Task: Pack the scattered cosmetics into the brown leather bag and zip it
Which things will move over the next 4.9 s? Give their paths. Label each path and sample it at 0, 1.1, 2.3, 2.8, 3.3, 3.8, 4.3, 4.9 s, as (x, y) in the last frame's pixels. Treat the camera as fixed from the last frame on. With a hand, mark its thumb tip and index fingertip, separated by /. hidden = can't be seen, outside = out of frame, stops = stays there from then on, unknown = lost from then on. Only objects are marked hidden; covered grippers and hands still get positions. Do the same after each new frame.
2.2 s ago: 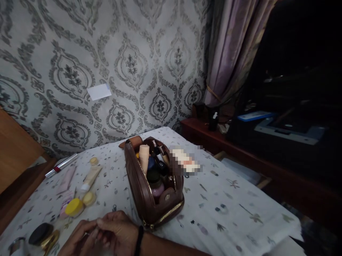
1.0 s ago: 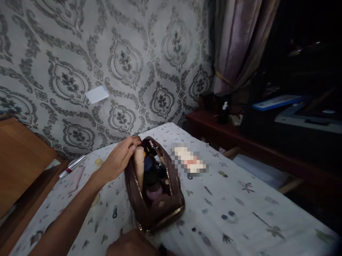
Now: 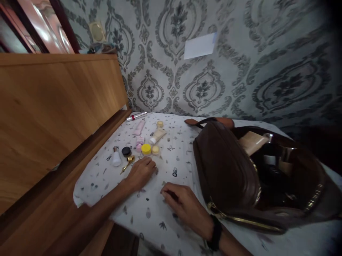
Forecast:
gold wristwatch: (129, 161) (133, 160) (148, 158) (152, 160) (154, 159) (185, 152) (161, 164) (158, 166)
left hand: (155, 167)/(153, 170) (129, 162)/(132, 159) (149, 157)/(148, 152) (149, 161)/(148, 154) unknown
right hand: (163, 191)/(165, 201) (152, 168)/(153, 175) (158, 165)/(154, 172) (168, 162)/(162, 169) (182, 154)/(165, 165) (183, 154)/(166, 166) (173, 157)/(165, 160) (161, 176)/(157, 172)

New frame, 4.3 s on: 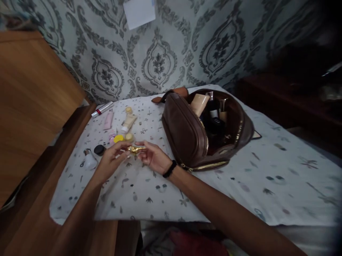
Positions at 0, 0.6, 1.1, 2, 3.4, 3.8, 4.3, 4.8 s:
gold wristwatch: (135, 149) (134, 152) (150, 157) stops
left hand: (130, 150)/(131, 145) (129, 156)/(129, 158) (206, 120)/(206, 122) (233, 132)/(235, 133) (231, 135)/(232, 138) (231, 135)/(230, 138) (236, 132)/(231, 135) (235, 132)/(230, 135)
right hand: (143, 139)/(137, 144) (139, 160)/(134, 158) (230, 163)/(223, 158) (259, 152)/(249, 147) (260, 155)/(251, 150) (267, 158)/(257, 155) (257, 158)/(242, 146) (255, 154)/(238, 150)

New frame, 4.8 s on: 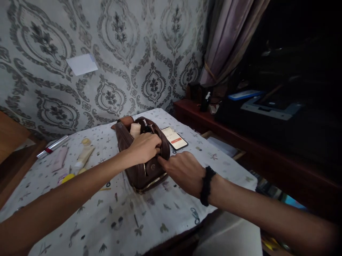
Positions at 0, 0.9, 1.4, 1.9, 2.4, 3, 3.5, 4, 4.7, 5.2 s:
gold wristwatch: (105, 188) (105, 188) (105, 188) (105, 188) (105, 188) (105, 188) (94, 188) (85, 183) (109, 144) (140, 134)
left hand: (158, 149)/(156, 152) (158, 148)/(157, 151) (157, 149)/(157, 151) (158, 150)/(157, 150) (157, 149)/(158, 151) (105, 162)/(109, 165) (91, 191)/(92, 188) (83, 187)/(84, 182) (103, 139)/(108, 142) (138, 134)/(144, 134)
right hand: (169, 163)/(163, 162) (168, 162)/(164, 164) (167, 162)/(164, 163) (167, 164)/(165, 165) (166, 165)/(165, 164) (161, 168)/(157, 155) (151, 189)/(142, 184) (124, 224)/(124, 223) (103, 231)/(98, 228) (102, 234)/(99, 231)

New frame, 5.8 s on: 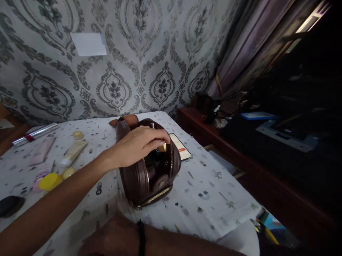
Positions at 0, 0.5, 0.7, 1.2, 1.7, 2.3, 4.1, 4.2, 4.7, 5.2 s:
left hand: (162, 140)/(170, 147) (165, 147)/(168, 148) (161, 146)/(167, 146) (163, 151)/(165, 152) (163, 150)/(165, 153) (165, 149)/(167, 149) (75, 193)/(86, 183) (62, 193)/(74, 183) (37, 174)/(39, 173) (42, 177)/(35, 169)

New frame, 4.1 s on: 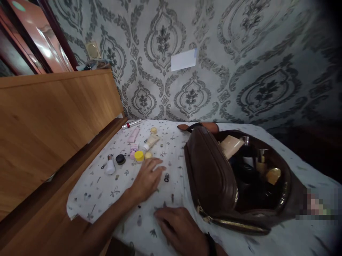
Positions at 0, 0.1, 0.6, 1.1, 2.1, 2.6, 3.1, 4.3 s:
white and pink baby cream tube: (134, 151) (134, 151) (134, 151) (132, 150) (159, 173) (214, 152) (272, 181) hidden
left hand: (159, 172)/(167, 169) (150, 167)/(157, 164) (134, 149)/(134, 148) (134, 152)/(131, 145) (163, 183)/(164, 169) (226, 171)/(214, 122) (264, 185)/(295, 181) (290, 202)/(309, 200)

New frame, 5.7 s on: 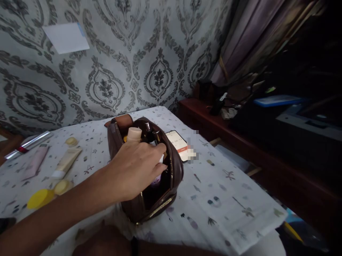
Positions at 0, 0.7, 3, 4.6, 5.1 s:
white and pink baby cream tube: (159, 169) (158, 165) (149, 174) (167, 170) (167, 170)
left hand: (161, 160)/(157, 161) (153, 154)/(148, 163) (148, 162)/(143, 167) unknown

